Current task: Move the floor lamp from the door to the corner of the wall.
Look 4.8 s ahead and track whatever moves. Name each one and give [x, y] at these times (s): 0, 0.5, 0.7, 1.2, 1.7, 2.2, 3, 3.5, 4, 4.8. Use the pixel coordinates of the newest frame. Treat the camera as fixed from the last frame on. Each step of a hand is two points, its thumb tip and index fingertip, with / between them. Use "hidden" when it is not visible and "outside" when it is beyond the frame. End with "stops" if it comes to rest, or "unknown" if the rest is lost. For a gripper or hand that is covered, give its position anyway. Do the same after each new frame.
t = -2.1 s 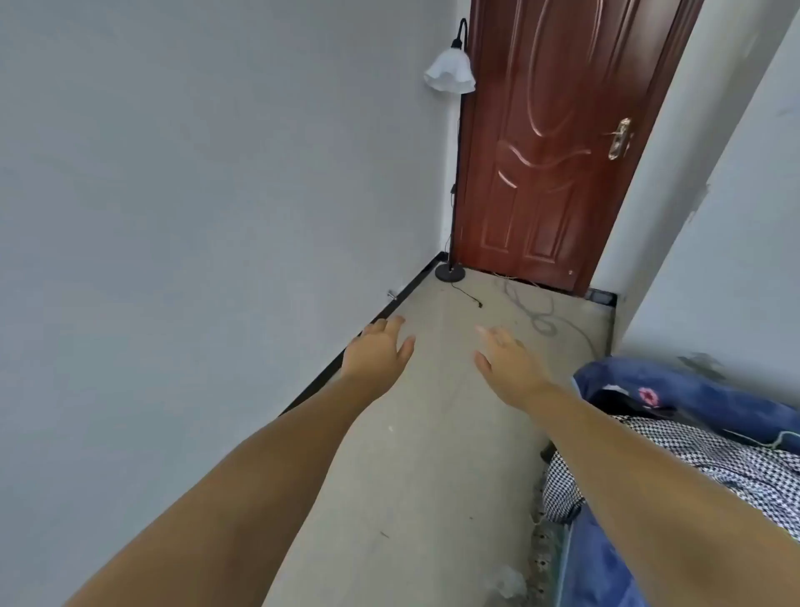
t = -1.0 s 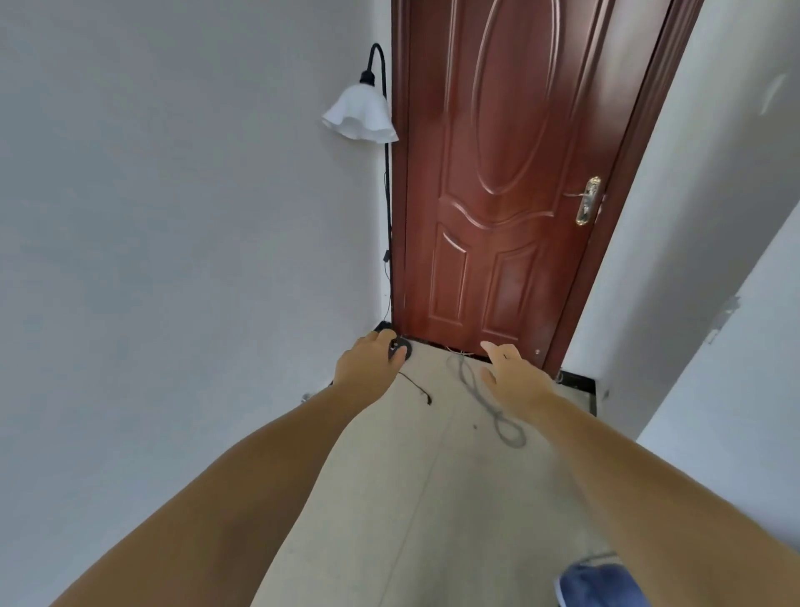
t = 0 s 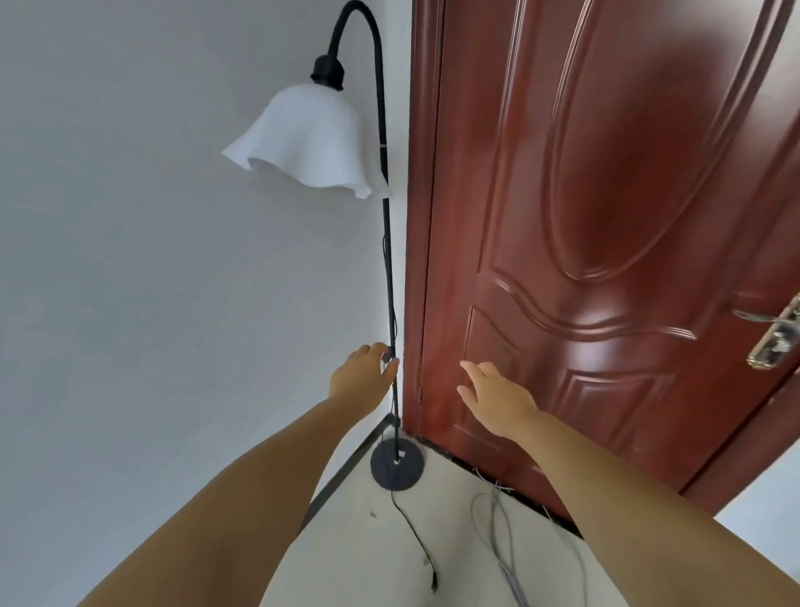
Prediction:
black floor lamp with white shade: [390, 300] [390, 300] [390, 300] [385, 315] [365, 331] [338, 304] outside hidden hidden hidden
black power cord with inline switch: [408, 519] [408, 519] [408, 519] [408, 519] [372, 456] [354, 434] outside outside hidden hidden
left hand: [395, 357]/[386, 351] [401, 315]/[393, 326] [398, 323]/[383, 328] [397, 324]/[396, 330] [384, 322]/[386, 328] [363, 291]/[371, 298] outside unknown
right hand: [460, 384]/[461, 360] [439, 330]/[442, 319] [426, 340]/[430, 329] [390, 384]/[402, 370] [385, 386]/[388, 386] [374, 377]/[379, 377] outside outside unknown

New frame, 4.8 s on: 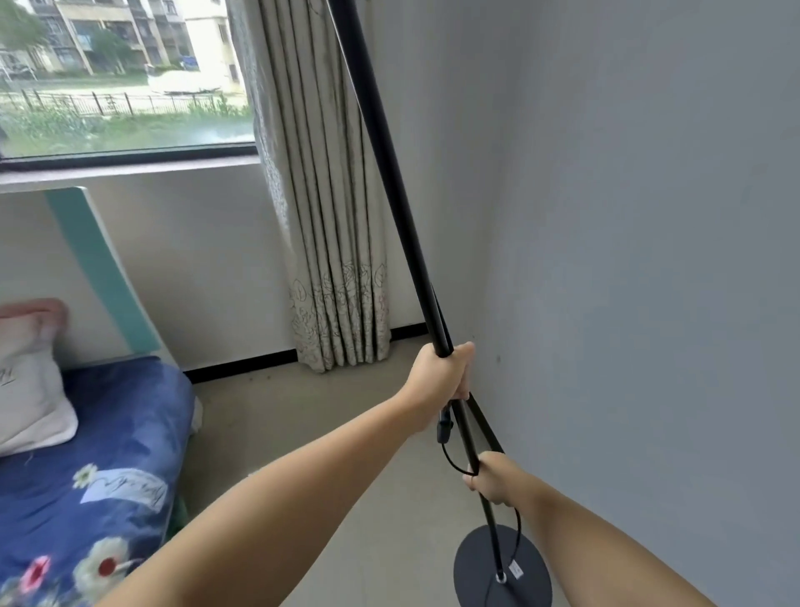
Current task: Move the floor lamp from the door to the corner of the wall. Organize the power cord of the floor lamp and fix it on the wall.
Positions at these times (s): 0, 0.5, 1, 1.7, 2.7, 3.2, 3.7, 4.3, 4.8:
black floor lamp with white shade: [439, 335] [395, 231] [415, 208] [425, 248] [434, 263] stops
black power cord with inline switch: [458, 468] [397, 309] [407, 262] [423, 296] [445, 318] [458, 299] [459, 295] [471, 312] [476, 307]
left hand: [467, 354]/[452, 377] [404, 240]/[392, 240] [419, 204]/[412, 208] [427, 239]/[421, 248] [444, 302]/[444, 305] [459, 296]/[461, 298] stops
right hand: [465, 475]/[476, 483] [409, 330]/[411, 339] [420, 286]/[422, 294] [416, 302]/[419, 306] [446, 331]/[443, 339] [466, 304]/[460, 305] [468, 298]/[463, 306] [484, 331]/[478, 332] [494, 319]/[490, 321]

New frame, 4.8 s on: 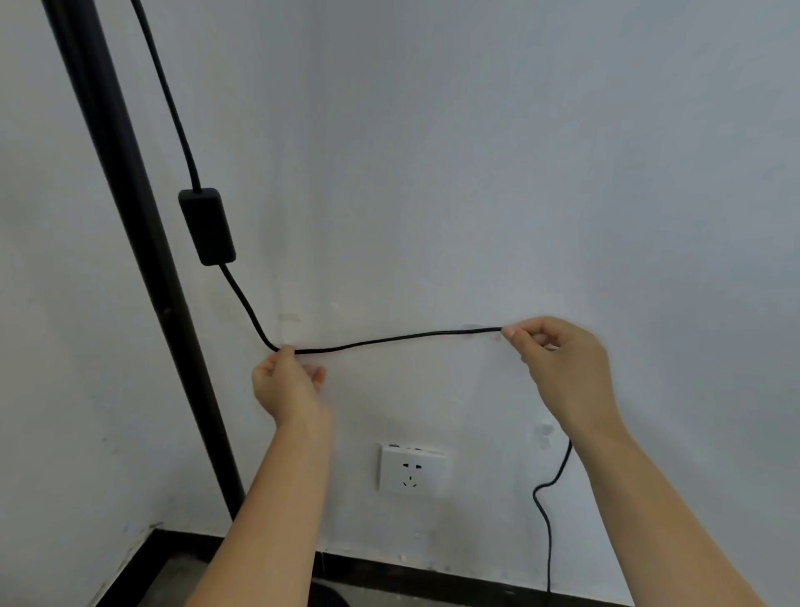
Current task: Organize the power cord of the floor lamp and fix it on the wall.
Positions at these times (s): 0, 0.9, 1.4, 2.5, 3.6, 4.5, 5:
black power cord with inline switch: [425, 334] [471, 333] [470, 333] [476, 326] stops
right hand: [507, 325]/[504, 339] [551, 454]/[532, 456] [531, 451]/[504, 456] [437, 527]/[430, 533] [451, 535]/[445, 538] [436, 537]/[431, 541] [444, 542]/[437, 551]

